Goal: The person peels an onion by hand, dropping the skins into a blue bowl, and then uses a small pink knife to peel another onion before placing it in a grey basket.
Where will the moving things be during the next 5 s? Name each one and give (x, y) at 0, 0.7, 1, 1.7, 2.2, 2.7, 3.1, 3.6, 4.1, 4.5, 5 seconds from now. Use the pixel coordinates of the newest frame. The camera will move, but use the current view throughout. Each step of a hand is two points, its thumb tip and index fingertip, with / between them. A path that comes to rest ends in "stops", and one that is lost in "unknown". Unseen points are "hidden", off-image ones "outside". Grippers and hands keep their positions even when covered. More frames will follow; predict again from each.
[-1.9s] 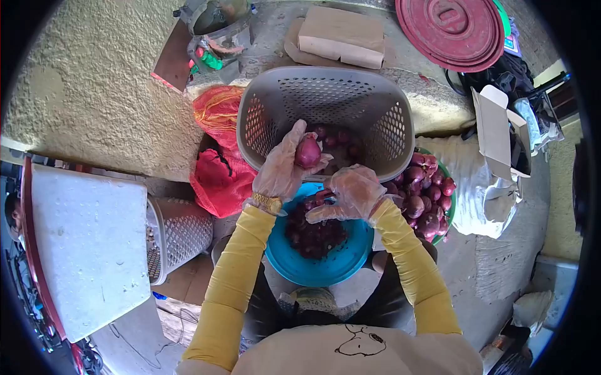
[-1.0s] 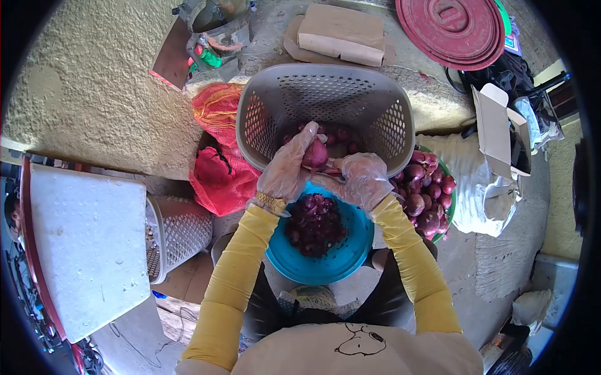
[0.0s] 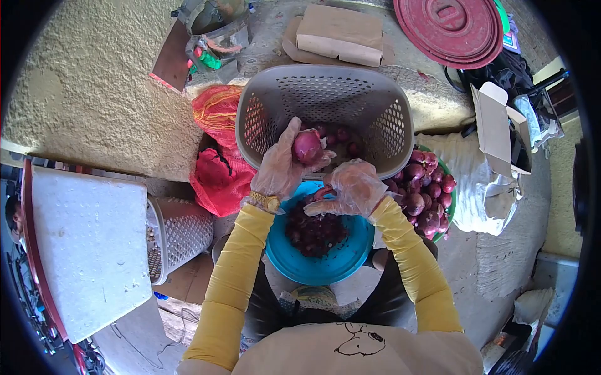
red onion: (307, 146) (313, 154) (315, 154) (318, 155) (318, 154) (318, 153) (318, 153) (318, 153) (314, 155) (307, 148) (314, 154)
small pink knife: (325, 191) (339, 160) (338, 160) (337, 165) (339, 160) (337, 163) (339, 161) (338, 162) (328, 181) (322, 195) (341, 160)
left hand: (291, 121)/(310, 128) (298, 123)/(324, 138) (306, 135)/(320, 142) (309, 137)/(320, 142) (305, 132)/(323, 143) (312, 134)/(323, 141) (305, 126)/(328, 141) (303, 127)/(325, 138) (303, 127)/(320, 138) (291, 121)/(313, 129) (314, 139)/(318, 139)
right hand: (314, 212)/(335, 188) (321, 179)/(342, 161) (316, 180)/(336, 162) (319, 178)/(331, 167) (318, 178)/(336, 159) (318, 179)/(336, 163) (321, 177)/(340, 158) (321, 172)/(333, 164) (315, 196)/(330, 179) (311, 214)/(334, 195) (318, 178)/(338, 163)

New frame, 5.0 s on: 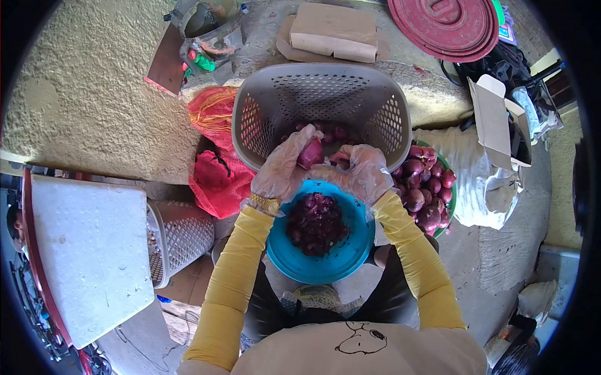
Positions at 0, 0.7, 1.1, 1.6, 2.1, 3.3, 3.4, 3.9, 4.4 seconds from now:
small pink knife: (338, 158) (336, 159) (334, 163) (322, 188) (336, 159) (337, 157) (338, 157) (338, 156) (331, 170)
left hand: (310, 138)/(314, 137) (304, 133)/(315, 131) (308, 136)/(317, 135) (307, 138)/(308, 133) (302, 132)/(317, 137) (301, 131)/(316, 133) (306, 133)/(317, 134) (302, 132)/(316, 135) (297, 128)/(312, 132)
right hand: (315, 177)/(335, 161) (317, 174)/(336, 164) (316, 176)/(331, 161) (312, 204)/(329, 187) (318, 175)/(344, 163) (323, 173)/(345, 158) (323, 173)/(345, 157) (323, 170)/(343, 155) (314, 187)/(336, 174)

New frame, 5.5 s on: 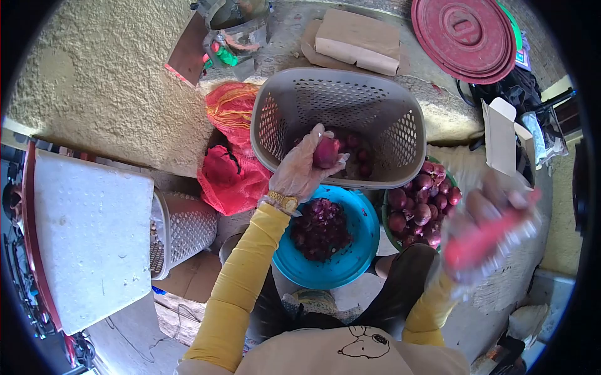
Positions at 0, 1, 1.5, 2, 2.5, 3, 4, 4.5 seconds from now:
red onion: (325, 153) (327, 151) (329, 158) (332, 158) stops
small pink knife: (488, 232) (511, 316) (371, 156) (362, 166) (361, 166) stops
left hand: (312, 129)/(329, 137) (312, 126)/(331, 135) (319, 127)/(342, 143) (323, 128)/(347, 147) stops
right hand: (529, 209)/(517, 206) (548, 265)/(545, 270) (369, 167)/(365, 159) (344, 184)/(367, 159) (346, 180)/(368, 165) (347, 181)/(370, 166) (349, 180)/(362, 171) (345, 182)/(364, 170)

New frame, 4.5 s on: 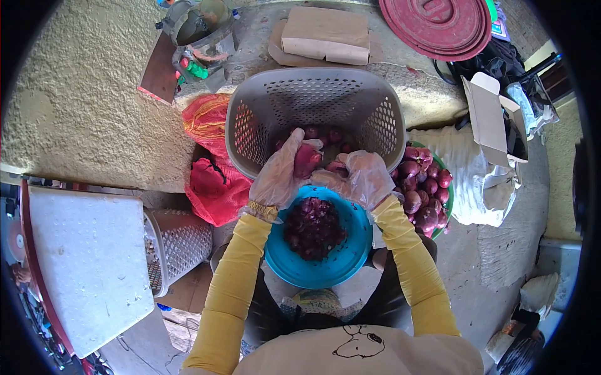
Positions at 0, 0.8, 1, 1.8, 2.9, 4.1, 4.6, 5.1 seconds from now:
small pink knife: (335, 167) (334, 168) (333, 169) (333, 165) (334, 166) (333, 167) (330, 168) (325, 175)
left hand: (295, 132)/(318, 145) (298, 135)/(319, 149) (295, 134)/(317, 147) (299, 139)/(318, 149) (301, 139)/(319, 148) (303, 139)/(320, 147) (306, 143)/(317, 147) (302, 141)/(312, 143)

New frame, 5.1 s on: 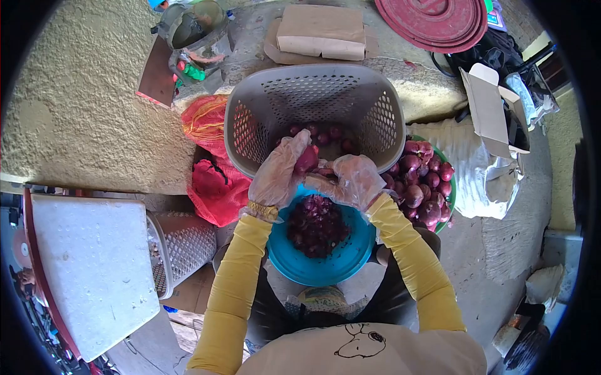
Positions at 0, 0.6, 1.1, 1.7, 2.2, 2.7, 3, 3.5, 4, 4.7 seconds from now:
small pink knife: (324, 172) (315, 197) (318, 203) (325, 173) (329, 163) (331, 162) (331, 163) (330, 166) (332, 159) (334, 156)
left hand: (299, 139)/(310, 140) (286, 134)/(297, 131) (288, 134)/(301, 134) (291, 134)/(309, 142) (302, 139)/(317, 145) (302, 138)/(320, 144) (302, 137)/(321, 143) (300, 138)/(317, 144) (299, 138)/(313, 137) (298, 139)/(312, 135)
right hand: (310, 185)/(330, 168) (309, 209)/(331, 201) (311, 224)/(328, 203) (304, 201)/(327, 176) (307, 188)/(328, 167) (310, 185)/(331, 166) (312, 185)/(333, 166) (315, 185)/(333, 162) (315, 178)/(337, 164) (313, 175)/(335, 159)

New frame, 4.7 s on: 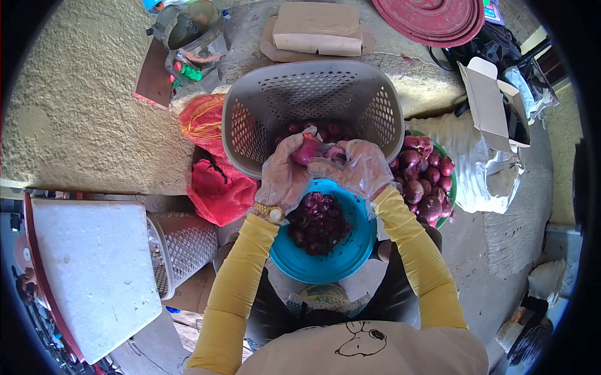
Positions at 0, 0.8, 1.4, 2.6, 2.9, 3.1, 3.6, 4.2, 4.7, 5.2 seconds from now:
red onion: (306, 149) (306, 149) (309, 149) (299, 149) (299, 153) (301, 156) (306, 159) stops
small pink knife: (332, 152) (332, 156) (335, 155) (321, 194) (323, 183) (336, 158) (335, 158) (333, 164) (336, 158) (335, 159)
left hand: (295, 136)/(310, 131) (296, 135)/(310, 130) (296, 134)/(310, 130) (279, 127)/(298, 129) (283, 127)/(310, 137) (287, 125)/(313, 140) (304, 132)/(320, 149) (308, 140)/(320, 153) (299, 135)/(315, 147) (301, 141)/(314, 148)
right hand: (311, 172)/(333, 155) (315, 171)/(332, 160) (320, 173)/(341, 152) (314, 219)/(335, 187) (313, 212)/(332, 183) (319, 178)/(341, 156) (322, 178)/(340, 150) (324, 181)/(345, 168) (325, 176)/(341, 151) (326, 179)/(339, 153)

